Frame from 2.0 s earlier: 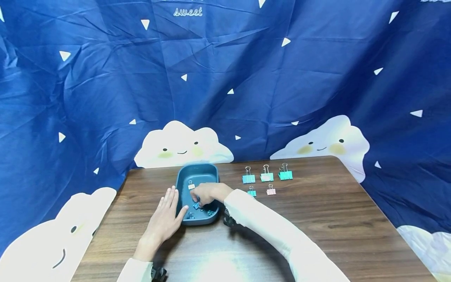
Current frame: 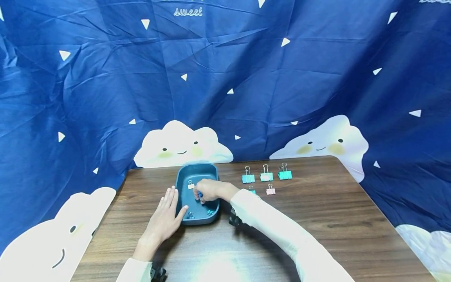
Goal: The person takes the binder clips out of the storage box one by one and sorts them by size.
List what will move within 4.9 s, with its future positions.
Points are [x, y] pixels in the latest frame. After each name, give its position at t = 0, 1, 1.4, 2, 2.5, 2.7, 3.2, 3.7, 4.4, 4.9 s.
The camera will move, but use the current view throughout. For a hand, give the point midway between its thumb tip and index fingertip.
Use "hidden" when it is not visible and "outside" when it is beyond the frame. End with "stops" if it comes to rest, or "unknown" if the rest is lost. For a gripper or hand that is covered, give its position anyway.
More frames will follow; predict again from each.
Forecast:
medium blue binder clip: [199, 196] [205, 182] [214, 173] [232, 163] [250, 159] [257, 159] [275, 161] [285, 167] [290, 182] [290, 187]
right hand: [205, 200] [208, 185] [217, 177] [232, 166] [251, 162] [259, 161] [277, 163] [287, 170] [295, 180] [296, 186]

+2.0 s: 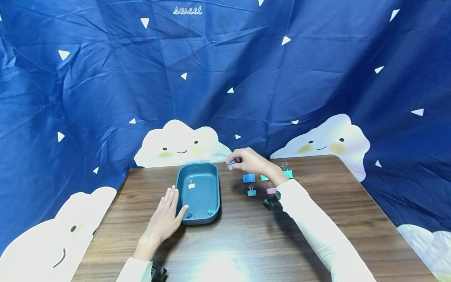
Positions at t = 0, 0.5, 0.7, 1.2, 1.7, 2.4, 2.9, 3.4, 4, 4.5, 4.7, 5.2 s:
medium blue binder clip: [232, 163] [250, 159] [258, 159] [275, 160] [285, 167] [290, 182] [291, 187] stops
right hand: [232, 166] [251, 161] [260, 161] [277, 162] [288, 170] [296, 179] [297, 186] [295, 186] [296, 187] [299, 182] [297, 178] [276, 171]

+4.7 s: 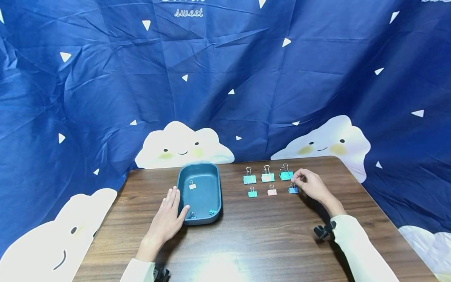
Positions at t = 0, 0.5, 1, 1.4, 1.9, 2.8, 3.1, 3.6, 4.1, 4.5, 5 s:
small blue binder clip: [192, 215] [192, 215] [192, 215] [192, 215] [192, 215] [192, 215] [192, 215] [192, 214] [193, 212] [196, 210] [197, 205]
right hand: [298, 179] [277, 172] [241, 169] [217, 178] [200, 197] [198, 211] [200, 210] [199, 211] [200, 210] [201, 208] [201, 204]

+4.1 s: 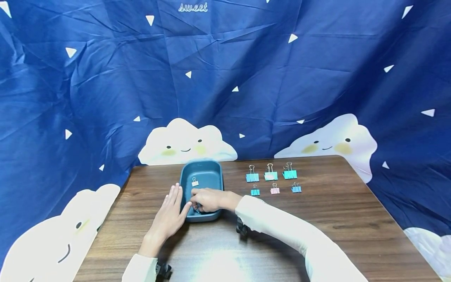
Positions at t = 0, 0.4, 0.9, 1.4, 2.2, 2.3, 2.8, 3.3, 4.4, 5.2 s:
small blue binder clip: [196, 210] [198, 207] [200, 203] [204, 197] [219, 187] [221, 187] [234, 184] [247, 187] [259, 199] [258, 208]
right hand: [202, 208] [204, 206] [204, 202] [207, 196] [224, 185] [226, 185] [239, 182] [251, 185] [265, 197] [264, 206]

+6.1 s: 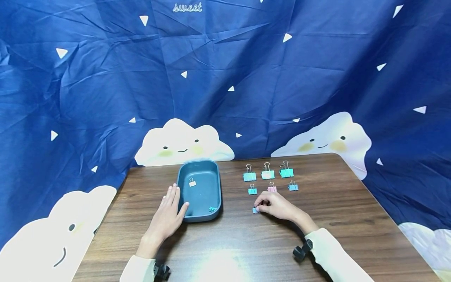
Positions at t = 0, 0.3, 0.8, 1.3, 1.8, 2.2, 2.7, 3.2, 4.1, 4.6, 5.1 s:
small green binder clip: [212, 209] [212, 209] [212, 209] [212, 209] [212, 209] [212, 209] [210, 210] [208, 211] [204, 208] [204, 203] [209, 196]
right hand: [260, 208] [261, 202] [250, 194] [224, 192] [209, 197] [210, 203] [212, 209] [213, 211] [209, 206] [209, 201] [214, 194]

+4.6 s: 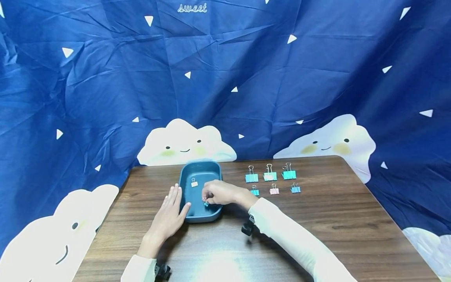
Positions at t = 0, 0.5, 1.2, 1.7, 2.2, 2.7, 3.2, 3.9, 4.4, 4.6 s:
small green binder clip: [206, 204] [211, 197] [227, 191] [242, 191] [257, 192] [270, 195] [277, 201] [280, 207] stops
right hand: [211, 201] [216, 195] [232, 189] [247, 188] [262, 190] [276, 193] [283, 198] [285, 205] stops

